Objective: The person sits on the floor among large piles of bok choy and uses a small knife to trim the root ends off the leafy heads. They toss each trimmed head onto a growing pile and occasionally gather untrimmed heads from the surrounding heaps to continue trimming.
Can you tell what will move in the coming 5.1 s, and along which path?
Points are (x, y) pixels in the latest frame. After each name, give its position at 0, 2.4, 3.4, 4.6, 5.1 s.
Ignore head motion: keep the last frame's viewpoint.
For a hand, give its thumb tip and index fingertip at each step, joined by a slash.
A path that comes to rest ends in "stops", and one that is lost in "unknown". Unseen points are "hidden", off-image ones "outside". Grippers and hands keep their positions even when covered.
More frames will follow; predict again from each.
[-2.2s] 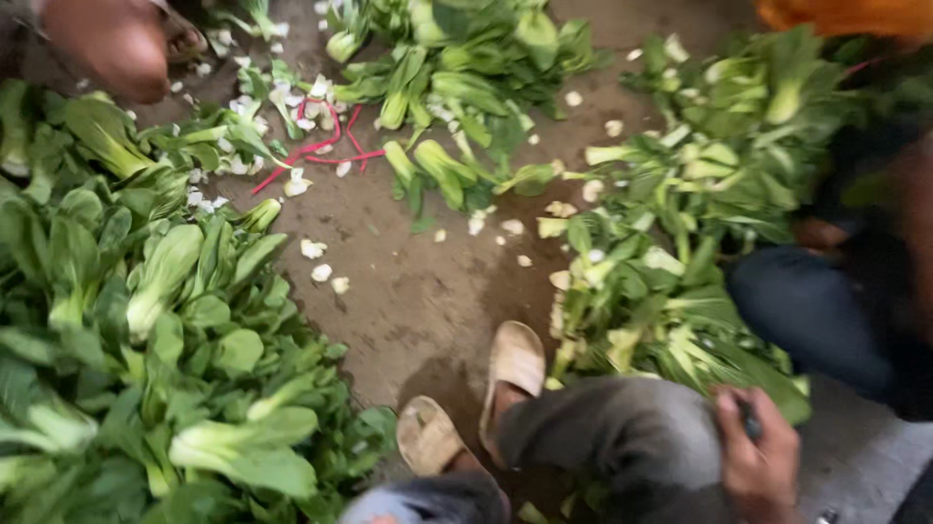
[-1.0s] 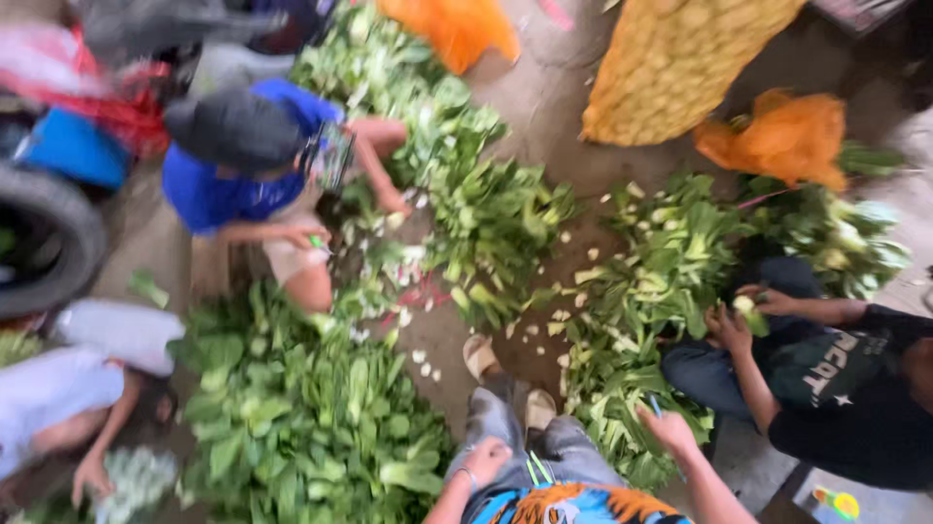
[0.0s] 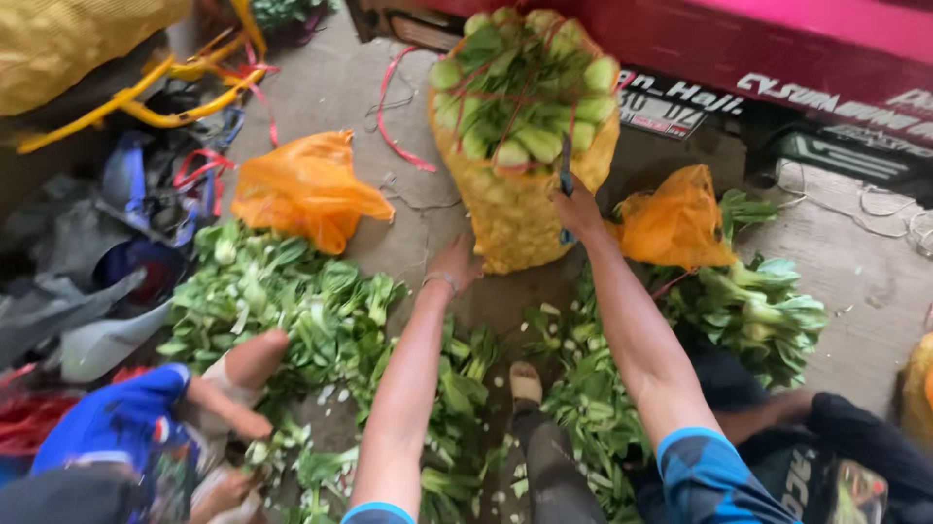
small blue-handled knife: (566, 172) hidden outside outside outside
orange mesh sack of bok choy: (522, 146) (529, 397) (532, 463) (554, 504) (546, 490)
red plastic string: (510, 95) (484, 382) hidden (497, 507) (475, 514)
left hand: (490, 255)/(469, 227) (495, 421)/(476, 389) outside outside/(552, 518) outside
right hand: (540, 179)/(552, 157) (607, 364)/(616, 351) outside outside outside

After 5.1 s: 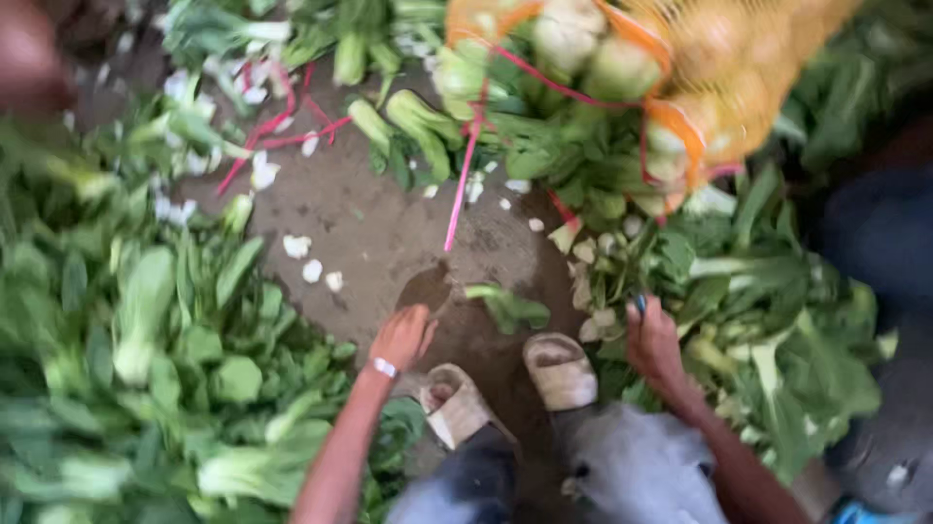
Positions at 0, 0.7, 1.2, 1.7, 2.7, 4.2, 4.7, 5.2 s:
small blue-handled knife: (639, 297) (660, 271) (650, 140) (618, 319) (660, 354) (683, 353) (655, 336) (648, 344)
orange mesh sack of bok choy: (663, 80) (663, 80) (686, 22) (750, 17) stops
red plastic string: (478, 124) (478, 124) (485, 120) (469, 168) (469, 168) (469, 168) (469, 154) (449, 154)
left hand: (445, 325)/(437, 308) (567, 148)/(559, 74) (572, 158)/(579, 131) (466, 307)/(471, 280) (618, 243)/(604, 193) (511, 301)/(497, 281) (559, 74)/(516, 57) (479, 194)/(461, 196)
right hand: (626, 297)/(638, 287) (649, 288)/(648, 276) (643, 187)/(646, 171) (607, 323)/(615, 322) (649, 360)/(648, 355) (678, 313)/(670, 306) (721, 200)/(685, 185) (652, 337)/(644, 317)

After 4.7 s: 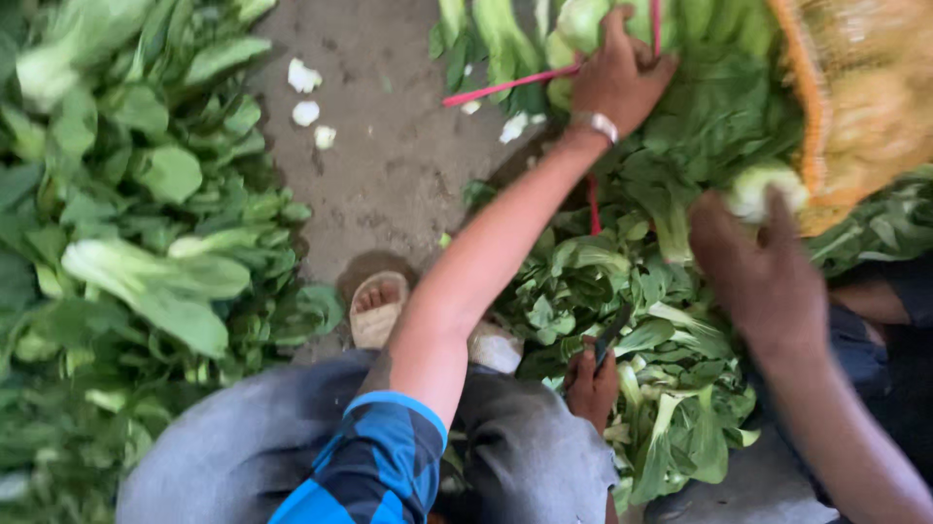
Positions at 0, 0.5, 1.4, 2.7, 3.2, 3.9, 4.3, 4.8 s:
small blue-handled knife: (608, 339) (588, 347) (633, 91) (641, 247) (614, 411) (662, 464) outside (549, 442)
red plastic string: (561, 73) (525, 71) (531, 59) (438, 194) stops
small bok choy head: hidden (501, 258) (501, 258) (501, 258) (501, 258) (482, 272) (514, 367) (488, 504)
left hand: (669, 57)/(640, 17) (515, 135)/(495, 127) (613, 68)/(629, 80) (502, 127)/(536, 119) (460, 228)/(427, 216) (456, 248)/(451, 240) (477, 364)/(471, 341) (450, 515)/(460, 500)
right hand: (732, 251)/(712, 222) (595, 342)/(597, 322) (626, 124)/(635, 132) (628, 251)/(637, 246) (598, 420)/(599, 422) (640, 463)/(649, 454) outside (523, 452)/(521, 415)

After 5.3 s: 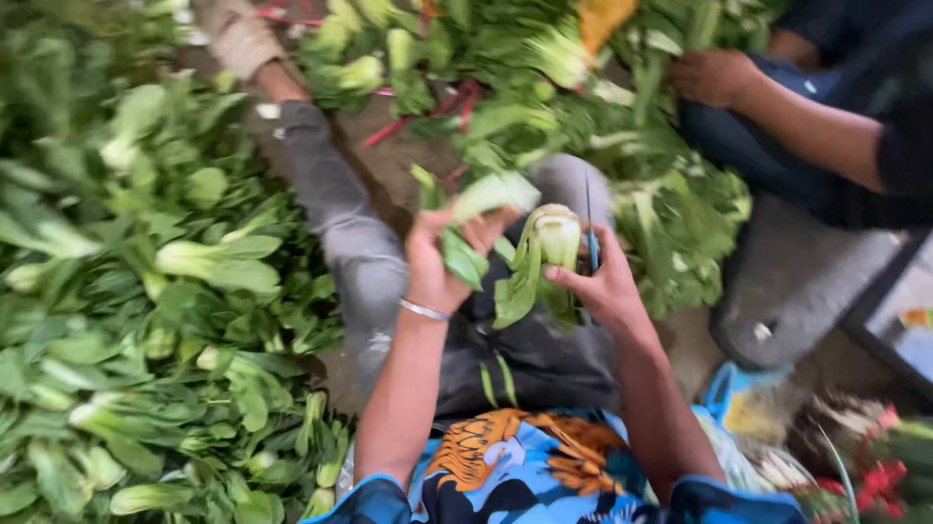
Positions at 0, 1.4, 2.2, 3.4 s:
small blue-handled knife: (592, 233) (661, 252) (602, 251) (675, 314)
large bok choy head: hidden hidden (560, 231) (651, 290)
left hand: (444, 210)/(469, 224) (511, 173)/(498, 176) (551, 296)/(524, 238) (666, 336)/(650, 261)
right hand: (548, 271)/(569, 231) (622, 250)/(634, 238) (536, 264)/(589, 221) (678, 329)/(702, 314)

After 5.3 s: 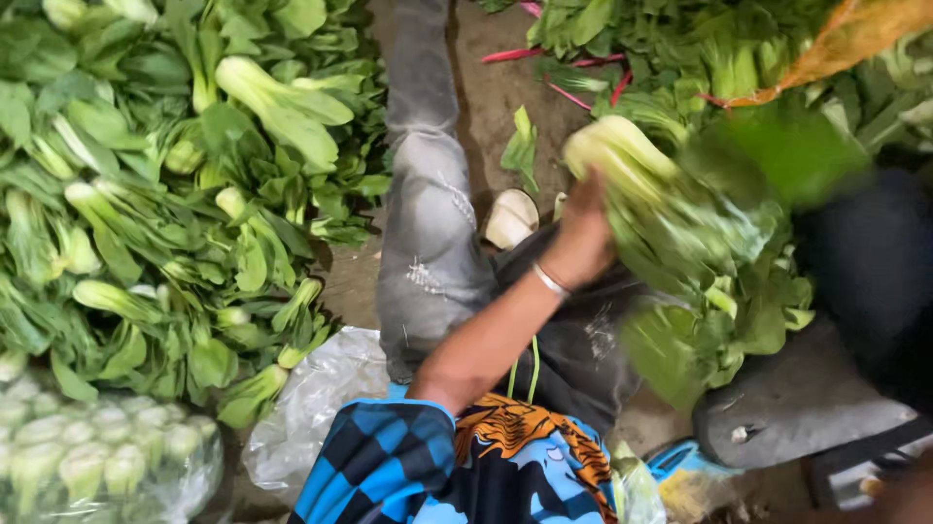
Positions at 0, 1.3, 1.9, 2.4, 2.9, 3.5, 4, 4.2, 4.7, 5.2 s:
small blue-handled knife: hidden (542, 263) (589, 120) outside (625, 258) (632, 262) (627, 262) (621, 256) (614, 273) (691, 241)
large bok choy head: (649, 189) (61, 65) hidden hidden hidden hidden hidden hidden hidden hidden
pale bok choy head: hidden hidden hidden (560, 6) (551, 228) (534, 193) (575, 206) (591, 237) (585, 248) (586, 284)
left hand: (611, 178)/(633, 161) (20, 120)/(47, 96) (564, 324)/(570, 287) (561, 255)/(550, 224) (537, 177)/(570, 195) (508, 147)/(543, 161) (582, 227)/(569, 176) (590, 263)/(594, 207) (579, 280)/(597, 224) (578, 301)/(605, 252)
right hand: (883, 393)/(906, 379) (546, 276)/(559, 259) (577, 134)/(594, 133) (572, 13)/outside (604, 265)/(608, 239) (626, 268)/(630, 251) (637, 281)/(648, 269) (632, 277)/(648, 262) (624, 290)/(642, 270) (687, 256)/(697, 254)

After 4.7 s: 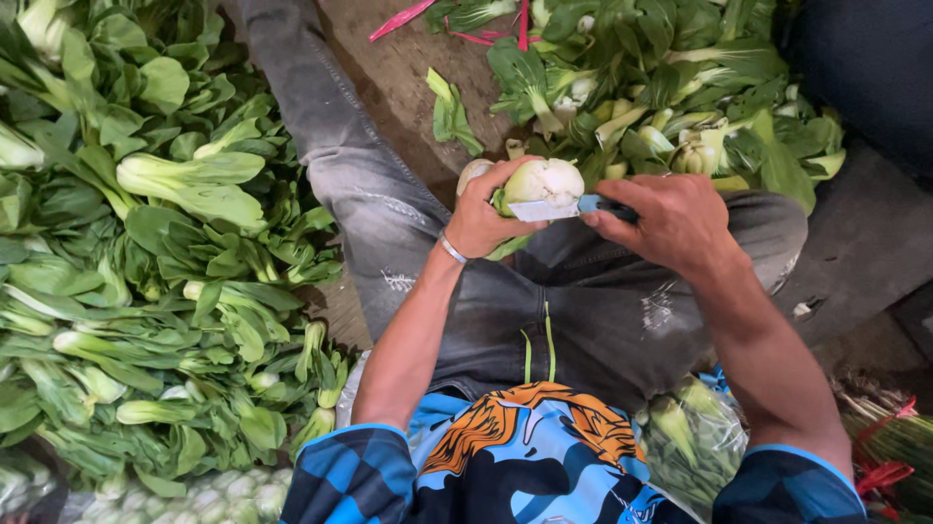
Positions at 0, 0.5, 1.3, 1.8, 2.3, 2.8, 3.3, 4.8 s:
small blue-handled knife: (571, 208) (658, 130) (661, 149) (651, 115) (568, 181) (601, 129) hidden hidden
pale bok choy head: (536, 192) (554, 228) (594, 177) (525, 159) (528, 171) (530, 205) (528, 151) (493, 155)
left hand: (544, 227)/(538, 162) (551, 250)/(561, 187) (596, 194)/(596, 146) (532, 168)/(537, 137) (522, 188)/(539, 158) (523, 210)/(545, 178) (477, 110)/(524, 110) (492, 128)/(493, 127)
right hand: (588, 222)/(601, 192) (658, 149)/(671, 141) (610, 171)/(629, 150) (634, 156)/(675, 141) (587, 192)/(606, 181) (626, 146)/(648, 153) (648, 157)/(651, 171) (636, 153)/(646, 155)

